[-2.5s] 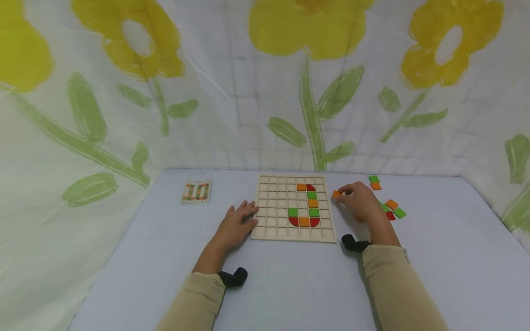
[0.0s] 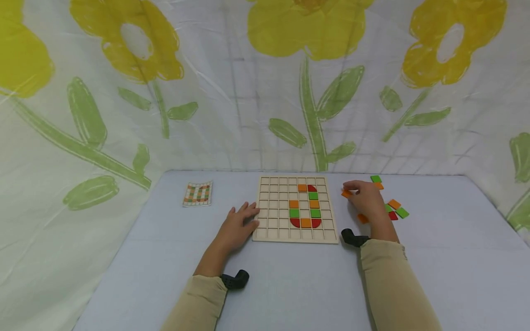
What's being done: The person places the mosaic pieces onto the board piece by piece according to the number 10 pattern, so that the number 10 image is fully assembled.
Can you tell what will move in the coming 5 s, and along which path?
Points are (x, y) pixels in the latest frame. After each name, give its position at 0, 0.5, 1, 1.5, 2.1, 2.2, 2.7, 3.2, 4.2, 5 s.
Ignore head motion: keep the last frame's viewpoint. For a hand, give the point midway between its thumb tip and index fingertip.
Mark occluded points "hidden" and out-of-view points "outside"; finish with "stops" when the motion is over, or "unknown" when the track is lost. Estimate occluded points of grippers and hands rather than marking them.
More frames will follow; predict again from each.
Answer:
green square tile: hidden hidden (351, 199) (350, 198) (292, 193) stops
red quarter-circle tile: (393, 216) (393, 216) (393, 216) (393, 216) (393, 216) (393, 216) (393, 216) (382, 212) (361, 204) (293, 186)
right hand: (345, 191) (365, 190) (349, 192) (349, 199) (289, 194) (289, 194) (304, 193) (378, 212) (355, 206) (290, 184)

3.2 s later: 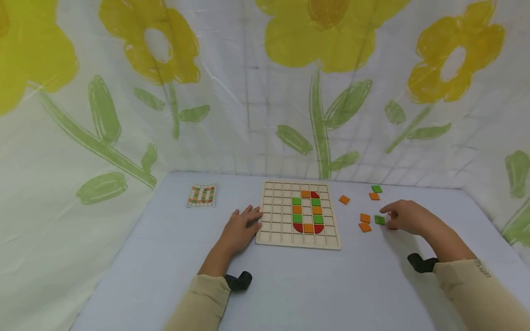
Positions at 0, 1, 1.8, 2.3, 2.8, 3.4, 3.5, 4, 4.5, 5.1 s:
red quarter-circle tile: (384, 220) (363, 211) (297, 191) stops
orange square tile: (344, 200) (344, 200) (344, 200) (344, 200) (344, 200) (343, 200) (343, 199) (338, 190) (278, 190) (268, 194)
right hand: (379, 220) (358, 213) (294, 189) (290, 195) (312, 189) (342, 201) (342, 201) (333, 193) (275, 190) (265, 193)

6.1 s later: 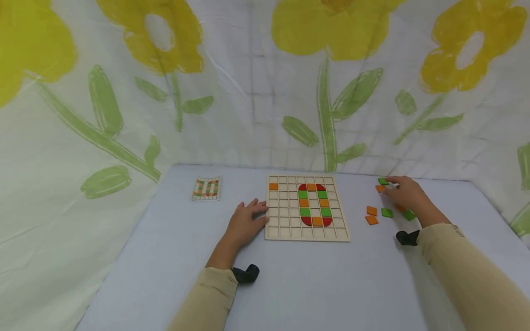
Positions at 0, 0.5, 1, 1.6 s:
green square tile: (383, 181) (378, 185) (373, 188) (335, 176)
right hand: (379, 185) (372, 190) (370, 188) (333, 178)

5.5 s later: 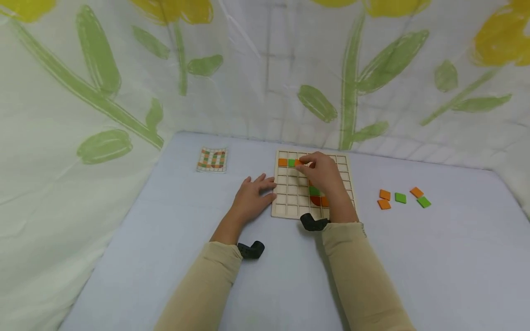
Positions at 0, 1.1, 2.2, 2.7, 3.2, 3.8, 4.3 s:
green square tile: (423, 201) (423, 201) (423, 201) (423, 201) (423, 201) (393, 191) (381, 186)
right hand: (294, 164) (288, 174) (379, 172) (384, 179) (379, 178) (369, 180) (361, 180)

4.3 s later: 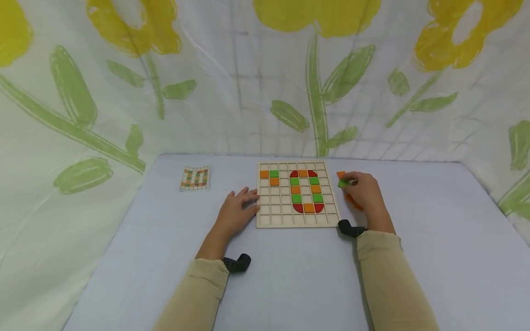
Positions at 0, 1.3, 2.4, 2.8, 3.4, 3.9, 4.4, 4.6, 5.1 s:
green square tile: (343, 184) (278, 190) stops
orange square tile: (342, 175) (342, 175) (342, 175) (341, 174) (344, 179) (311, 176) (277, 199) stops
right hand: (340, 183) (276, 189) (300, 180) (336, 176) (341, 179) (308, 177) (273, 199) (273, 201) (291, 189)

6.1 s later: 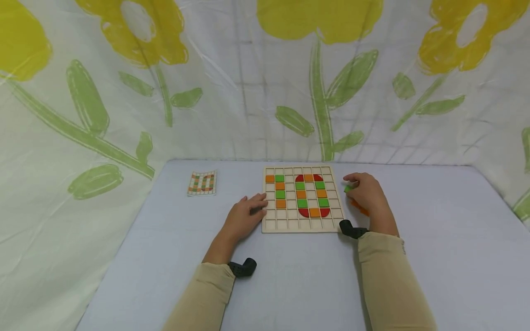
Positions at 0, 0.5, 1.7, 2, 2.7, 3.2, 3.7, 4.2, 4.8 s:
green square tile: (348, 188) (344, 183) (281, 213) stops
orange square tile: (354, 203) (354, 203) (354, 203) (354, 200) (352, 195) (348, 190) (297, 207) (292, 213) (293, 213)
right hand: (344, 187) (336, 187) (290, 204) (333, 194) (346, 195) (344, 191) (294, 208) (289, 214) (335, 200)

